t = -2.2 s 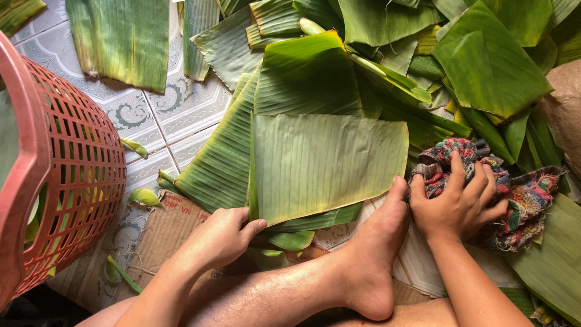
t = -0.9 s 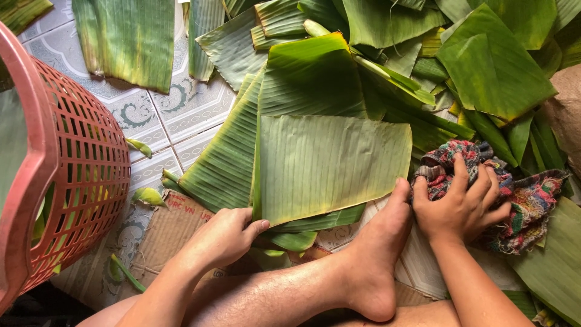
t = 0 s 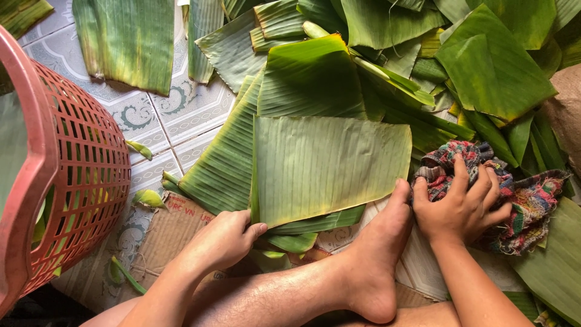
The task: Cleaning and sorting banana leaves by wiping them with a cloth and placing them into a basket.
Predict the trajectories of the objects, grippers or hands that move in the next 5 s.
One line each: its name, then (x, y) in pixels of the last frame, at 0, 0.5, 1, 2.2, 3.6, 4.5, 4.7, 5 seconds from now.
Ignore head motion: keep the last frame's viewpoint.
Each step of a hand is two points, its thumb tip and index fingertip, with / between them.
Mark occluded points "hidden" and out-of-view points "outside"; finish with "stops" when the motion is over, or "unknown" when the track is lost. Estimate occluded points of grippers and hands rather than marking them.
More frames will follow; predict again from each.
multicolored woven cloth: (497, 189) (498, 191) (318, 159) (504, 173) (496, 173) stops
banana leaf piece with pale underside: (330, 166) (329, 166) (376, 168) (312, 171) (319, 190) stops
left hand: (260, 229)/(250, 239) (254, 225)/(248, 228) (247, 230)/(252, 234) (299, 233)/(294, 206) (269, 219)/(272, 202) (272, 217)/(261, 219) (276, 217)/(263, 223) (267, 209)/(267, 217)
right hand: (421, 181)/(458, 155) (423, 180)/(456, 154) (271, 213)/(251, 186) (435, 166)/(461, 139) stops

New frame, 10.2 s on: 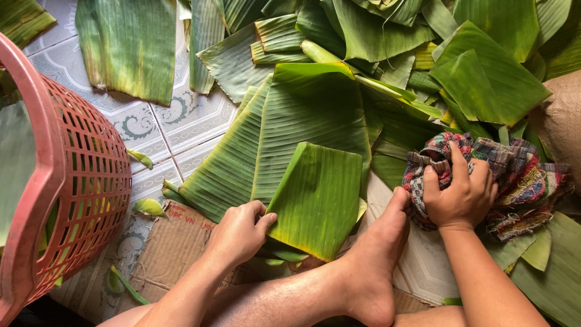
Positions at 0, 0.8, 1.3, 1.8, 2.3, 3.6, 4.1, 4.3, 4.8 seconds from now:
banana leaf piece with pale underside: (316, 199) (315, 199) (316, 199) (316, 199) (314, 192) (312, 183) stops

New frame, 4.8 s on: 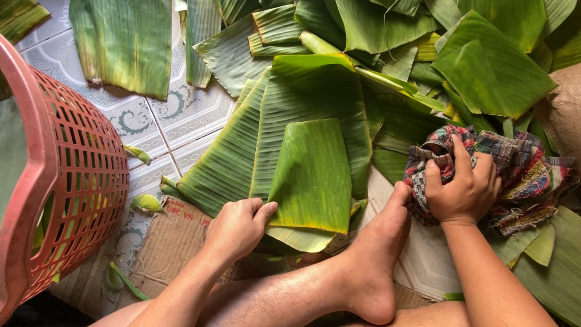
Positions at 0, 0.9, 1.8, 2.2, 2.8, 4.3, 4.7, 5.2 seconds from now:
banana leaf piece with pale underside: (311, 178) (312, 178) (313, 178) (314, 178) (314, 179) (323, 185) (315, 170) (317, 176)
left hand: (270, 205)/(261, 230) (270, 205)/(263, 228) (270, 206)/(262, 230) (271, 206)/(264, 230) (271, 206)/(264, 229) (274, 219)/(260, 226) (268, 206)/(263, 225) (272, 214)/(263, 227)

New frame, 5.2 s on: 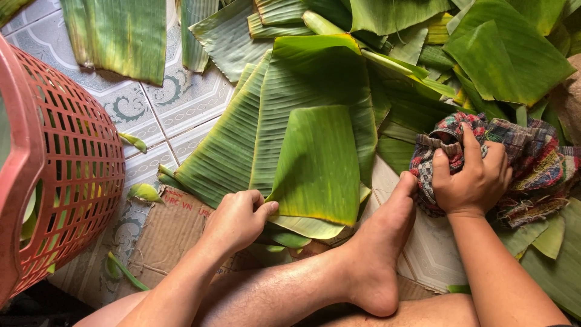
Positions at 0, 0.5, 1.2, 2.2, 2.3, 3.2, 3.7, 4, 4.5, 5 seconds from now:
multicolored woven cloth: (497, 161) (497, 160) (496, 162) (469, 158) (474, 158) (471, 156) (475, 155) (475, 158) (504, 164) (478, 155)
banana leaf piece with pale underside: (318, 168) (319, 176) (321, 182) (310, 173) (305, 167) (22, 116) outside stops
large ribbed banana leaf with folded tip: (317, 91) (317, 91) (317, 91) (317, 91) (317, 91) (317, 91) (317, 91) (322, 137) (359, 163) (314, 165)
left hand: (271, 206)/(262, 219) (267, 207)/(261, 208) (272, 211)/(257, 219) (258, 201)/(253, 208) (251, 198)/(247, 204) (280, 258)/(273, 199) (301, 237)/(313, 174) (271, 213)/(272, 195) (238, 208)/(229, 200) (250, 191)/(241, 205)
right hand: (439, 152)/(464, 125) (440, 153)/(466, 126) (458, 136)/(474, 124) (424, 137)/(444, 118) (428, 136)/(448, 117) (423, 132)/(447, 115) (430, 132)/(457, 115) (430, 133)/(458, 115) (434, 133)/(461, 116) (436, 131)/(463, 114)

